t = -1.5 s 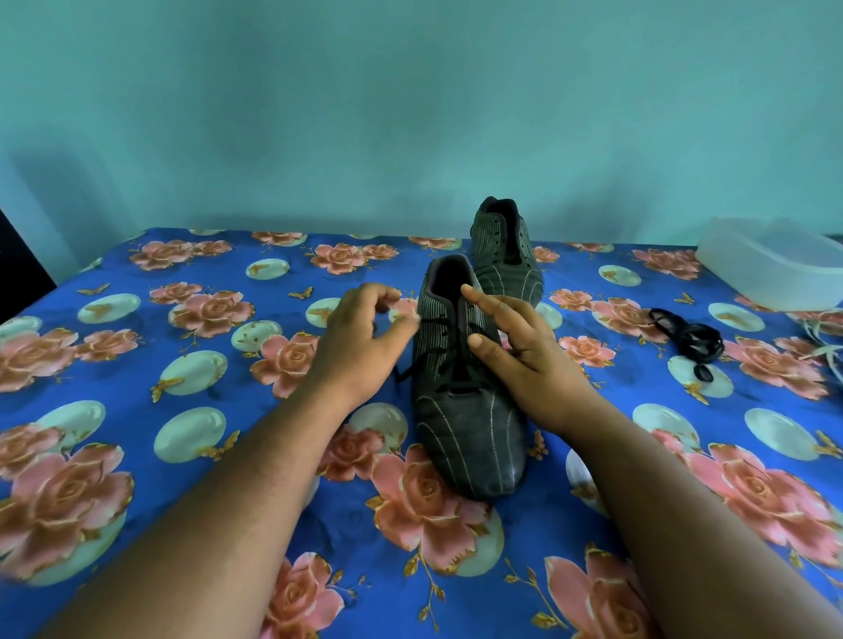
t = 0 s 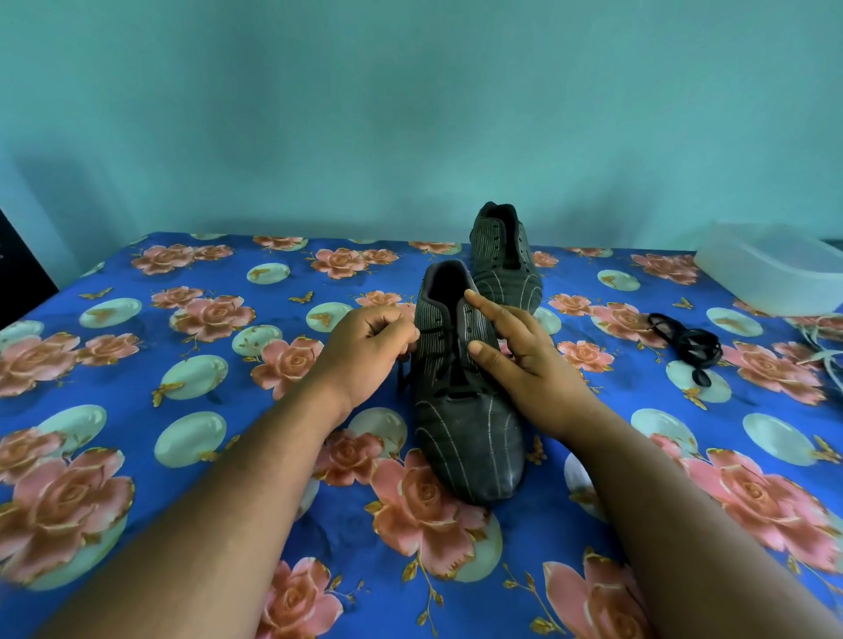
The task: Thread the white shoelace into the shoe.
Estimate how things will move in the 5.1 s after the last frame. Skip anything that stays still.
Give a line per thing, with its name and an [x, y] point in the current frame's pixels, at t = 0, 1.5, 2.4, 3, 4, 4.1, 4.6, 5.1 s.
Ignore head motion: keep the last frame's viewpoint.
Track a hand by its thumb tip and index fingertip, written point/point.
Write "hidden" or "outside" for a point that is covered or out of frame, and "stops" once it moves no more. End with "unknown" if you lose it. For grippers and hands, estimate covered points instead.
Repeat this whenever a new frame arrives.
black shoelace: [441, 356] [473, 359] [467, 363] [471, 362] [489, 354] [489, 353] [485, 352] [472, 359]
left hand: [410, 328]/[398, 357] [457, 370]/[449, 291] [452, 378]/[439, 292] stops
right hand: [474, 345]/[472, 292] [488, 355]/[488, 364] [480, 353]/[481, 361] [478, 349]/[489, 360] [548, 315]/[552, 325] [533, 321]/[542, 322] [512, 315]/[515, 323] [472, 347]/[479, 344]

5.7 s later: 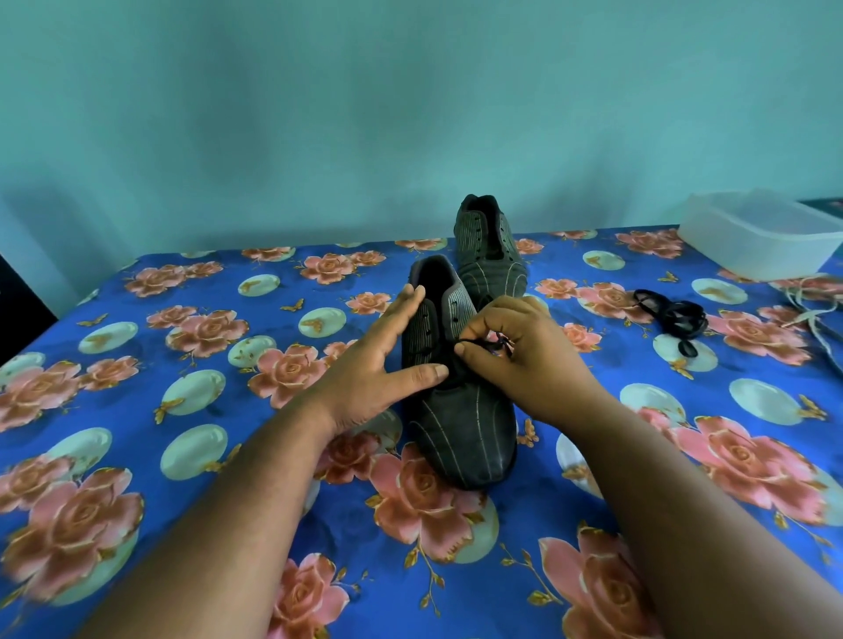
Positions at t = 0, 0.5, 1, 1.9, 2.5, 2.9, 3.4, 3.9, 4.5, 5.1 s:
black shoelace: [456, 350] [478, 344] [466, 350] [433, 356] [429, 353] [433, 352] [432, 354] [420, 351] [428, 351] [432, 354]
left hand: [442, 373]/[424, 288] [444, 371]/[426, 288] [442, 348]/[431, 348] [424, 349]/[413, 359] [403, 336]/[397, 348] [425, 334]/[407, 352] [430, 335]/[417, 349] [385, 341]/[374, 350] [418, 339]/[401, 351] [433, 338]/[417, 353]
right hand: [456, 347]/[462, 346] [513, 311]/[512, 329] [489, 322]/[485, 300] [454, 360]/[461, 295] stops

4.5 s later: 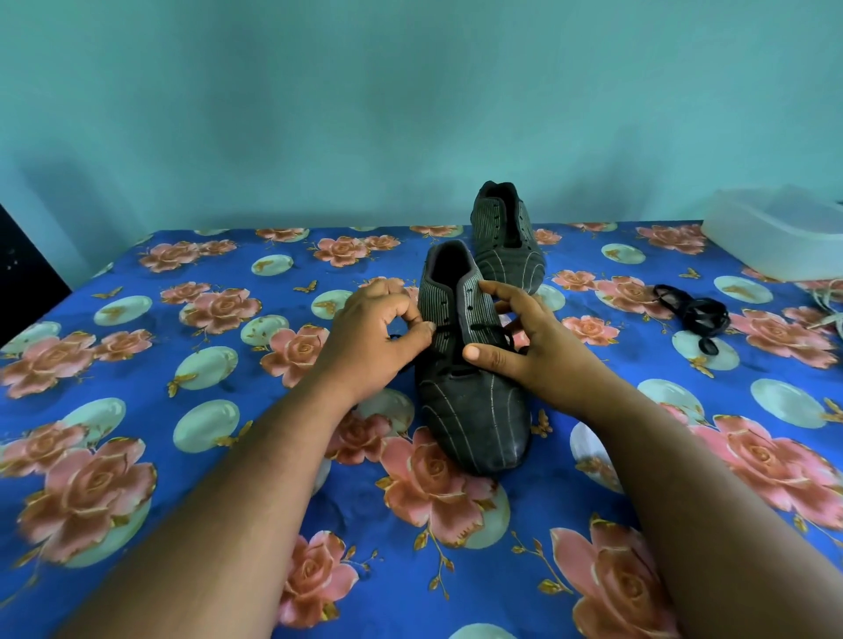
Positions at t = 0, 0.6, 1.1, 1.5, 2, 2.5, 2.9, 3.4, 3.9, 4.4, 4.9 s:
black shoelace: [443, 337] [447, 340] [433, 338] [444, 344] [433, 351] [455, 353] [449, 355] [451, 356] [453, 354] [460, 347] [462, 347]
left hand: [434, 324]/[415, 336] [449, 324]/[431, 339] [412, 321]/[406, 328] [442, 329]/[425, 342] [404, 326]/[405, 299] [450, 333]/[443, 269] [450, 328]/[441, 277] [449, 327]/[437, 268] [453, 325]/[437, 267] stops
right hand: [469, 350]/[480, 283] [473, 351]/[481, 285] [473, 352]/[482, 284] [472, 351]/[481, 283] [483, 330]/[487, 297] [466, 350]/[462, 349] [449, 355]/[447, 364] [453, 351]/[453, 354] [453, 349]/[459, 352] [463, 336]/[461, 345] [463, 331]/[475, 341]

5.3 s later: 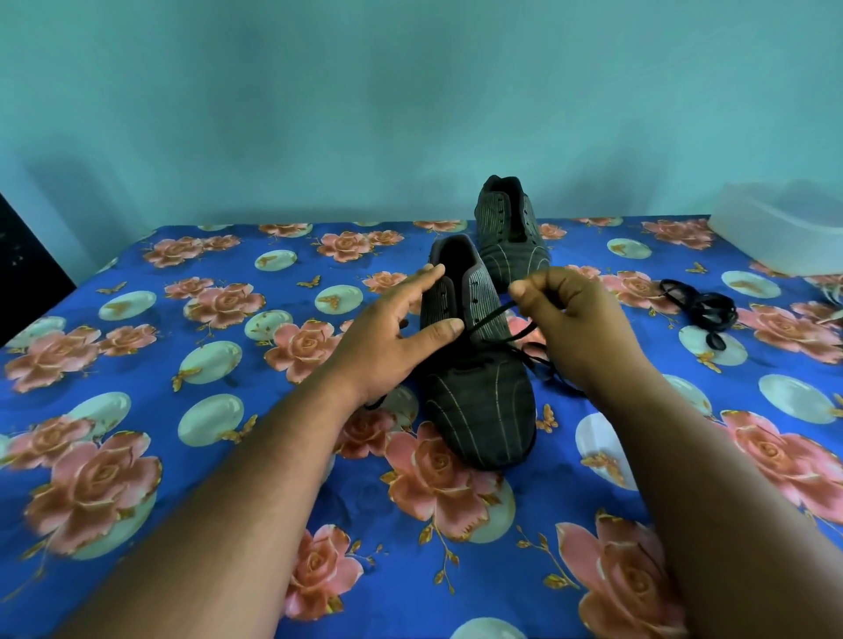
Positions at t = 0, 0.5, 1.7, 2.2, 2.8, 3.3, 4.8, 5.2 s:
black shoelace: [490, 337] [473, 346] [503, 333] [483, 339] [493, 339] [478, 351] [478, 345] [477, 345]
left hand: [458, 323]/[446, 263] [461, 323]/[447, 261] [457, 324]/[444, 264] [458, 324]/[445, 264] [460, 322]/[444, 263] [445, 314]/[435, 294] [474, 337]/[466, 362] [482, 337]/[458, 361]
right hand: [515, 285]/[519, 307] [474, 332]/[484, 334] [533, 290]/[539, 293] [490, 318]/[493, 322] [527, 296]/[528, 301] [493, 347]/[497, 330] [487, 331]/[484, 305] [487, 356]/[492, 309]

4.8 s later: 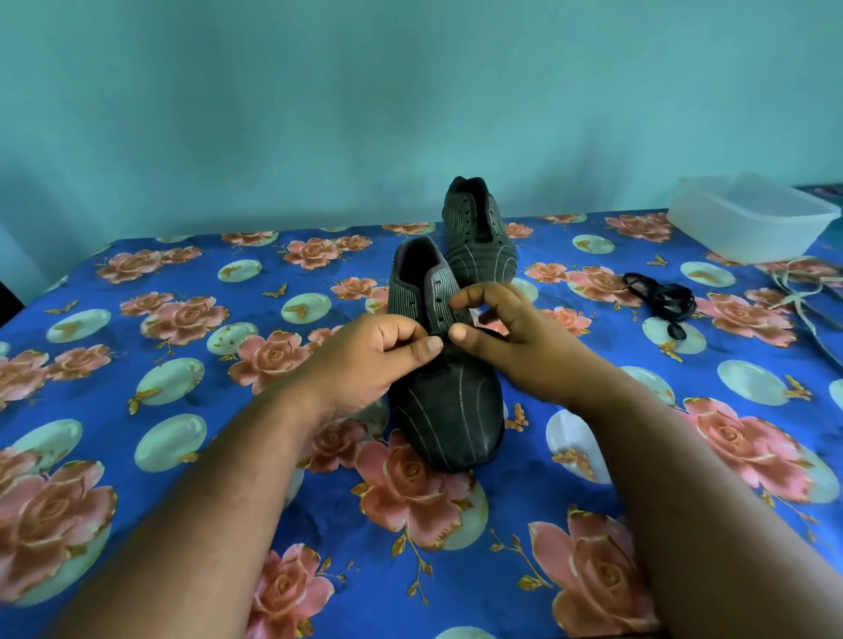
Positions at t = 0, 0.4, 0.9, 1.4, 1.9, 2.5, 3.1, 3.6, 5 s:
black shoelace: [445, 348] [445, 347] [444, 344] [442, 342] [436, 341] [427, 340] [427, 340] [435, 340] [426, 342]
left hand: [441, 340]/[435, 365] [448, 339]/[427, 364] [439, 339]/[433, 354] [422, 330]/[416, 345] [402, 325]/[387, 352] [392, 320]/[374, 342] [389, 319]/[376, 340] [422, 334]/[410, 345] [409, 312]/[396, 325]
right hand: [454, 333]/[451, 307] [455, 358]/[458, 310] stops

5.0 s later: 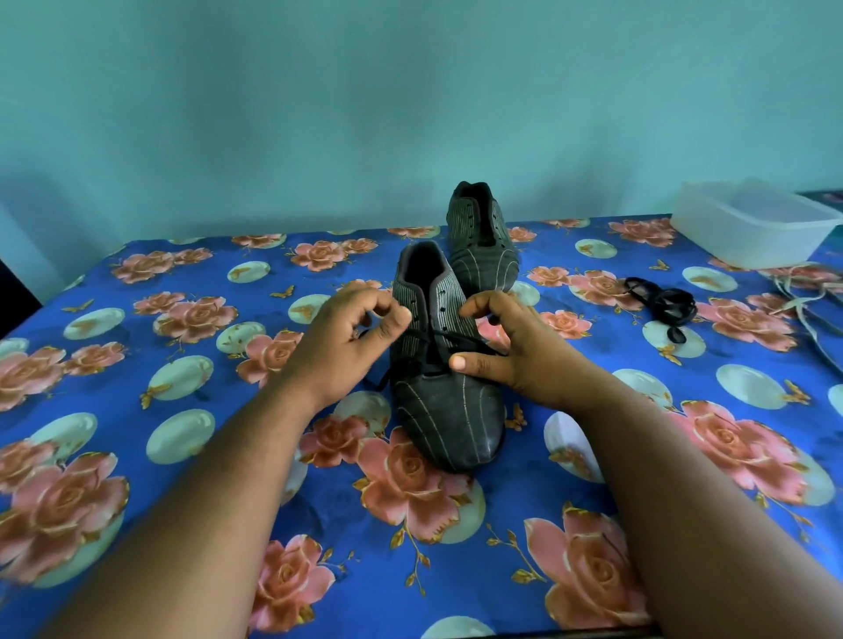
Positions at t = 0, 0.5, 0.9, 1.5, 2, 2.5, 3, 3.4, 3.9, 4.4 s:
black shoelace: [427, 343] [410, 341] [437, 346] [409, 361] [427, 361] [456, 337] [453, 340] [443, 349] [473, 330] [435, 354]
left hand: [411, 314]/[398, 327] [375, 323]/[358, 332] [430, 339]/[413, 344] [367, 321]/[358, 288] [442, 411]/[415, 274] stops
right hand: [450, 361]/[463, 316] [455, 360]/[463, 315] [454, 361]/[463, 315] [452, 351]/[456, 313] [427, 361]/[429, 359] [485, 295]/[489, 298] [457, 304]/[459, 313] [446, 325]/[447, 305] [496, 272]/[496, 282] [426, 362]/[425, 339]

